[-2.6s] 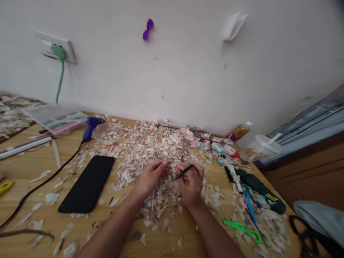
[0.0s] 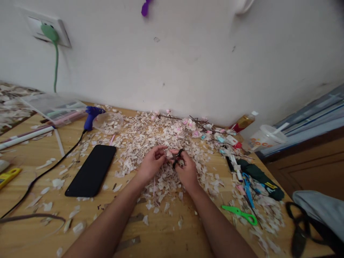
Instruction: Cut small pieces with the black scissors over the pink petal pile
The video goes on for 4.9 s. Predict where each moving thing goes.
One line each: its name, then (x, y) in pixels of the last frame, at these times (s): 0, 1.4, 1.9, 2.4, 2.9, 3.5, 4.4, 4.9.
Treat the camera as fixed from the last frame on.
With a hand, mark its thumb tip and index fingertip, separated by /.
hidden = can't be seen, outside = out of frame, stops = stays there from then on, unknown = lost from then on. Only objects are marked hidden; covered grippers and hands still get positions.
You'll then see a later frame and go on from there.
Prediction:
small black-handled scissors: (179, 157) (183, 156) (186, 152) (192, 151) (180, 151) (174, 154) (168, 159) (167, 157)
small pale pink petal piece: (168, 153) (174, 155) (174, 154) (168, 154) (159, 148) stops
left hand: (168, 156)/(168, 148) (175, 156)/(174, 155) (175, 156)/(173, 155) (173, 155)/(171, 156) (161, 148)/(157, 146) (161, 147)/(156, 145) (160, 147)/(156, 147) (159, 146)/(157, 148)
right hand: (174, 161)/(172, 153) (175, 156)/(178, 153) (176, 156)/(179, 152) (180, 153)/(183, 150) (175, 157)/(179, 149) (172, 161)/(175, 153) (169, 164)/(170, 162) (169, 164)/(169, 162)

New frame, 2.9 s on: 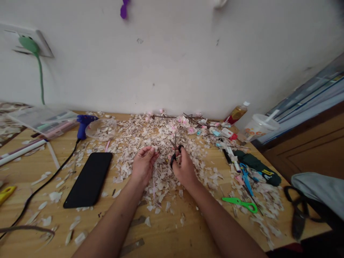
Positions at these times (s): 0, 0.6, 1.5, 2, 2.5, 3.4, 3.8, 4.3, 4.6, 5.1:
small black-handled scissors: (175, 150) (169, 154) (165, 159) stops
right hand: (171, 156)/(175, 148) (169, 161)/(171, 152) (166, 164)/(167, 162) (166, 164)/(166, 162) (167, 163)/(166, 161) stops

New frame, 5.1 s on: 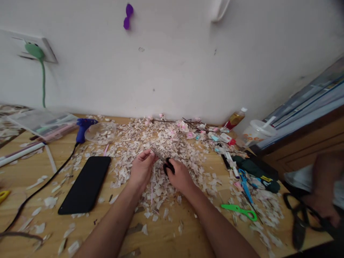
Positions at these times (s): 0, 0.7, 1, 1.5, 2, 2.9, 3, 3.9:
left hand: (157, 154)/(154, 152) (156, 154)/(152, 151) (156, 154)/(153, 154) (158, 155)/(155, 155) (159, 155)/(156, 157) (157, 155)/(155, 157) (158, 155)/(155, 157) (158, 156)/(157, 158)

